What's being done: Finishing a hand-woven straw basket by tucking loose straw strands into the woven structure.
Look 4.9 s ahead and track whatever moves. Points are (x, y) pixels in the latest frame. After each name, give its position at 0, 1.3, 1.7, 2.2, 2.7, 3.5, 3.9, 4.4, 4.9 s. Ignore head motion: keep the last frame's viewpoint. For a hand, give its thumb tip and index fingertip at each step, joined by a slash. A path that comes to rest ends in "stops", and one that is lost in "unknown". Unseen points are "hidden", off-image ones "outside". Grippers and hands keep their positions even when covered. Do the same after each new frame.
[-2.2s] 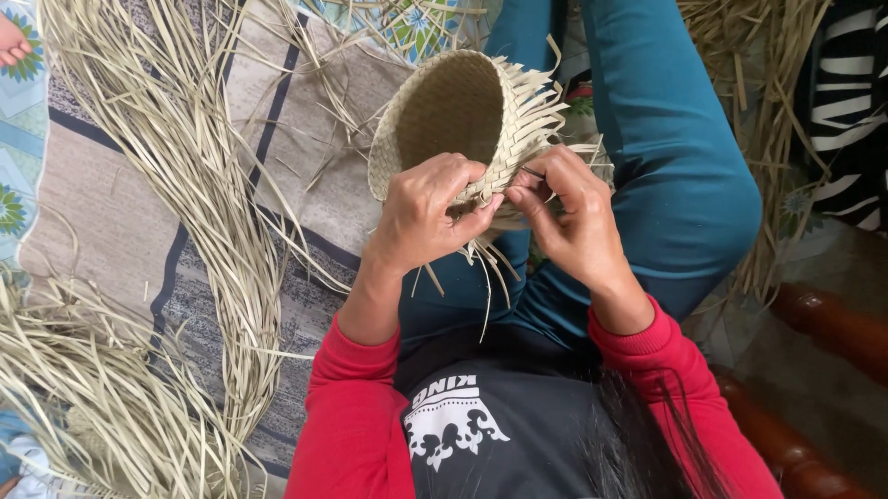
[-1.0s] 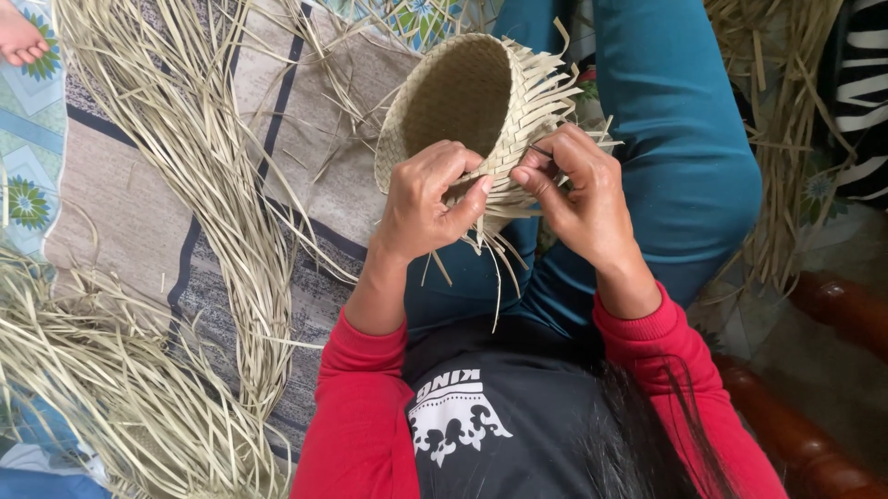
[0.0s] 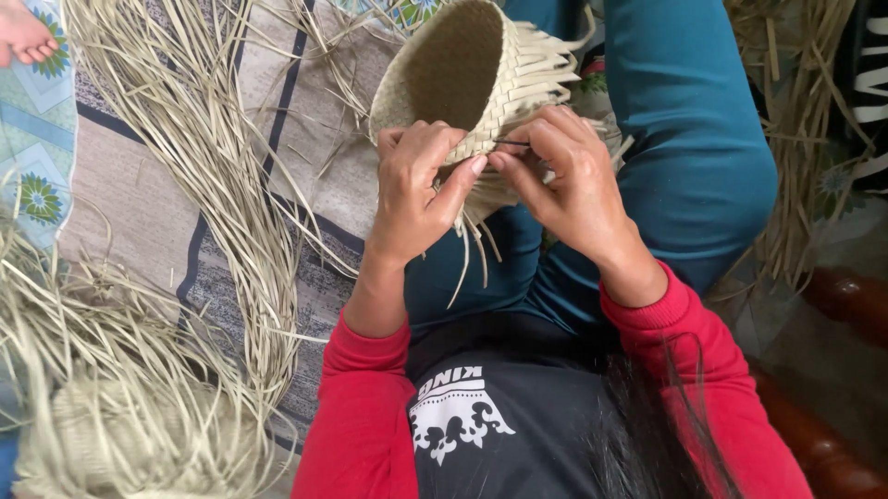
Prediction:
woven straw basket: (475, 94) (472, 124) (474, 126) (473, 127) (468, 123) (469, 122) (464, 119) (465, 117) (453, 116)
small dark metal weaving tool: (516, 143) (516, 144) (508, 149) (509, 147) (509, 147) (502, 151) (502, 157) (506, 148) (526, 145)
left hand: (491, 156)/(474, 152) (476, 159)/(470, 146) (481, 153)/(471, 154) (484, 152)/(474, 147) (472, 160)/(458, 150) (469, 158)/(453, 156) (465, 156)/(456, 152) (459, 157)/(456, 154) (462, 153)/(452, 142)

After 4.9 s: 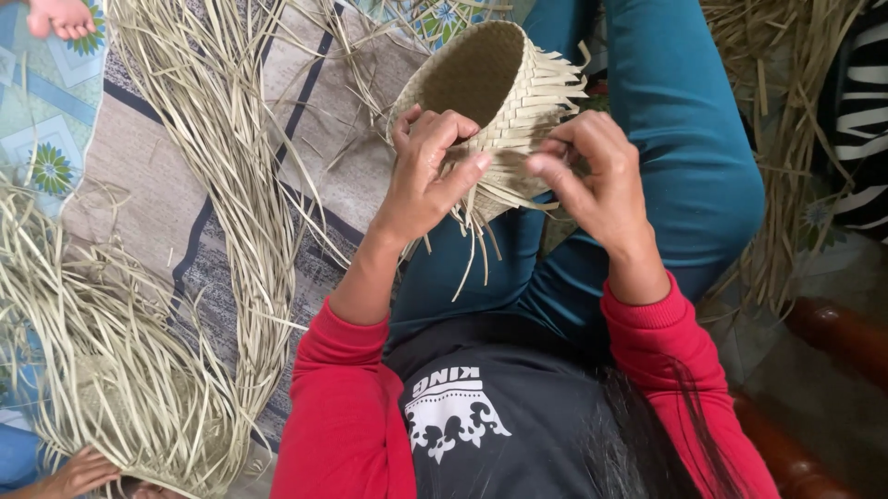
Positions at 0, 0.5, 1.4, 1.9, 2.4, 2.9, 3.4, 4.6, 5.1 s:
woven straw basket: (486, 116) (489, 115) (488, 105) (485, 100) (488, 97) (487, 97) (490, 93) (503, 87) (501, 88)
small dark metal weaving tool: (552, 151) (564, 143) (572, 122) hidden hidden hidden hidden hidden hidden
left hand: (491, 152)/(481, 141) (487, 147)/(479, 144) (487, 121)/(500, 133) (492, 119)/(485, 121) (493, 115)/(481, 128) (496, 129)/(480, 141) (485, 125)/(492, 110) (489, 130)/(484, 144) (480, 129)/(478, 144)
right hand: (524, 159)/(545, 152) (523, 143)/(539, 152) (555, 136)/(550, 143) (575, 125)/(576, 120) (541, 157)/(518, 129) (537, 155)/(512, 133) (526, 142)/(521, 93) (519, 135)/(515, 91) (521, 136)/(513, 93)

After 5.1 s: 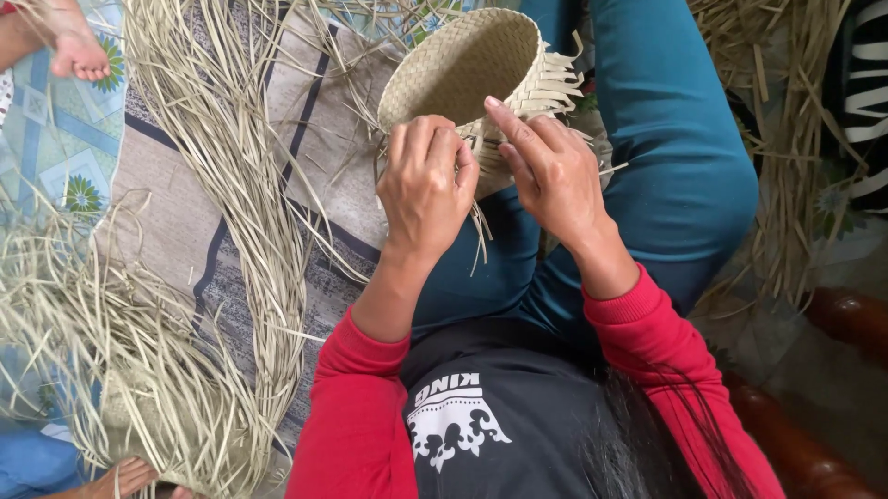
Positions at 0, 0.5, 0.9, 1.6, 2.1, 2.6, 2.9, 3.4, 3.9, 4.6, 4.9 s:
woven straw basket: (475, 97) (481, 103) (494, 104) (476, 122) (472, 128) (468, 126) (474, 131) (472, 144) (491, 125) (495, 124) (499, 120)
small dark metal weaving tool: hidden hidden (500, 172) (521, 204) (512, 178) (525, 172) (549, 180) (553, 194) (526, 205) (529, 225) (513, 239)
left hand: (458, 139)/(457, 153) (461, 136)/(459, 146) (470, 145)/(468, 124) (512, 150)/(494, 168) (518, 144)/(504, 178) (523, 146)/(513, 177) (524, 153)/(514, 183) (533, 166)/(530, 189) (525, 166)/(519, 189) (523, 177)/(521, 195) (508, 184)/(512, 200)
right hand: (501, 141)/(487, 100) (520, 162)/(499, 104) (522, 177)/(506, 108) (493, 176)/(500, 181) (521, 168)/(525, 178) (527, 169)/(531, 178) (531, 169)/(538, 173) (534, 178)/(540, 186) (527, 174)/(529, 176) (529, 185)/(531, 183) (525, 197)/(519, 186)

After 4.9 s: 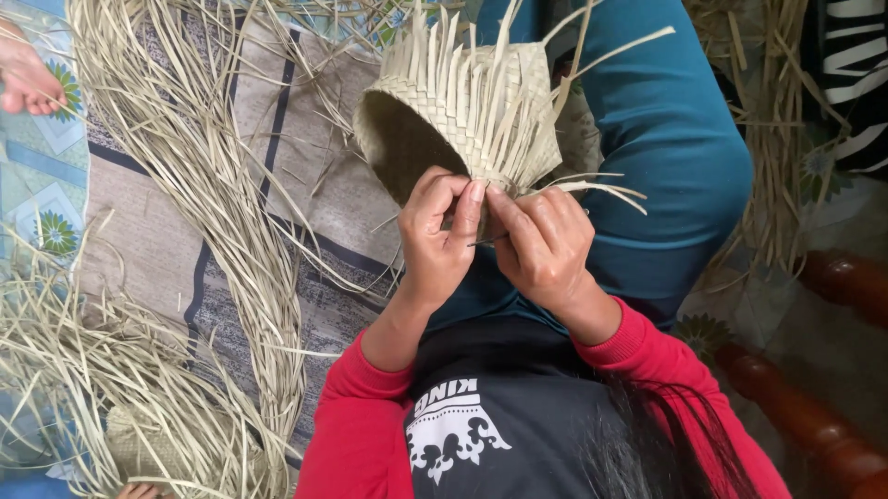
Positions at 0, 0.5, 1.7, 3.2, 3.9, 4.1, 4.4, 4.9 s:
woven straw basket: (461, 122) (471, 123) (484, 137) (469, 133) (472, 137) (471, 138) (485, 133) (485, 139)
small dark metal weaving tool: (488, 241) hidden (489, 294) (501, 269) (543, 211) (534, 204) (536, 164) (554, 168)
left hand: (477, 186)/(484, 201) (480, 205)/(478, 212) (476, 236)/(468, 248) (488, 222)/(485, 226) (473, 199)/(476, 201) (480, 190)/(488, 191) (471, 159)/(482, 169) (517, 182)/(476, 172)
right hand: (496, 198)/(489, 187) (502, 205)/(497, 196) (495, 237)/(490, 232) (498, 213)/(497, 216) (509, 192)/(514, 177) (503, 186)/(509, 188) (520, 160)/(527, 174) (531, 162)/(540, 174)

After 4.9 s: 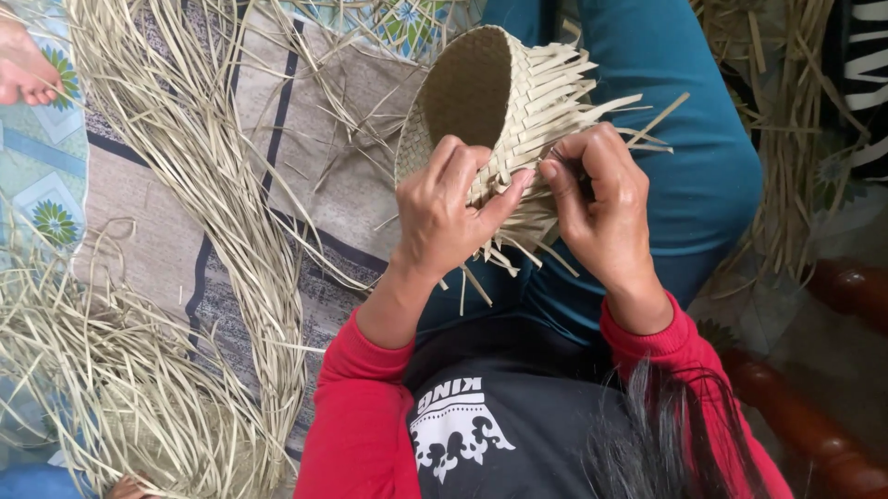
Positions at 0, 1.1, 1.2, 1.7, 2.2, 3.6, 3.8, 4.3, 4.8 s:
woven straw basket: (497, 133) (498, 138) (496, 139) (498, 137) (497, 137) (509, 129) (509, 129) (506, 129) (504, 115)
small dark metal weaving tool: (566, 164) (573, 172) (574, 171) (580, 158) (581, 160) (589, 156) (592, 155) (580, 152) (572, 130)
left hand: (529, 177)/(487, 166) (484, 180)/(492, 192) (477, 182)/(491, 193) (491, 186)/(490, 188) (490, 182)/(491, 185) (488, 178)/(473, 179) (484, 177)/(473, 175) (485, 166)/(469, 178) (463, 108)/(463, 129)
right hand: (543, 158)/(552, 169) (536, 177)/(547, 184) (539, 177)/(549, 183) (544, 155)/(556, 166) (544, 155)/(555, 166) (562, 154)/(557, 153) (565, 145)/(561, 148) (562, 146)/(557, 146) (555, 127)/(560, 123)

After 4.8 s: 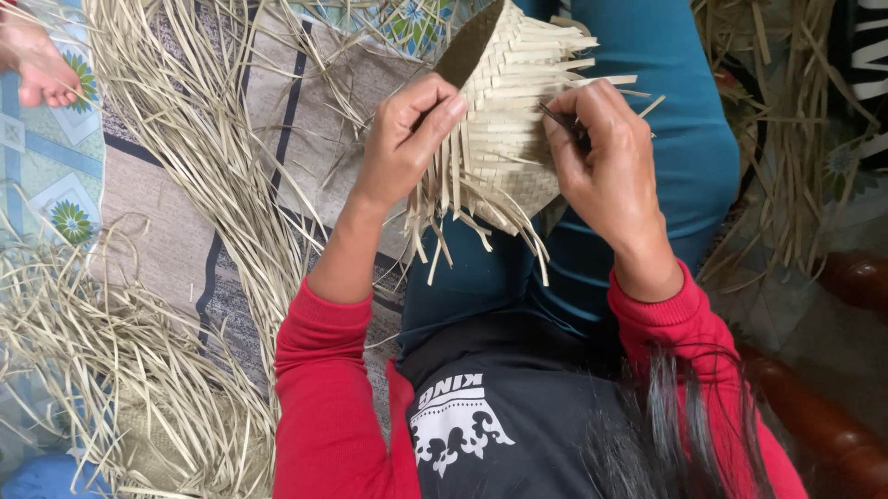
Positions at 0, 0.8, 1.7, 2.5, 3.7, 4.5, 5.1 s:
woven straw basket: (499, 111) (495, 111) (499, 116) (487, 120) (454, 125) (453, 122) (446, 118)
small dark metal weaving tool: (566, 125) (568, 83) (579, 100) (580, 114) hidden hidden hidden
left hand: (459, 105)/(460, 126) (488, 93)/(476, 99) (472, 117)/(468, 127) (478, 123)/(466, 139) (459, 131)/(454, 147) (460, 133)/(454, 143) (453, 121)/(453, 140)
right hand: (550, 122)/(554, 118) (525, 94)/(543, 95) (538, 124)/(549, 125) (533, 124)/(550, 133) (539, 150)/(494, 140) (517, 138)/(472, 135) (510, 132)/(473, 129)

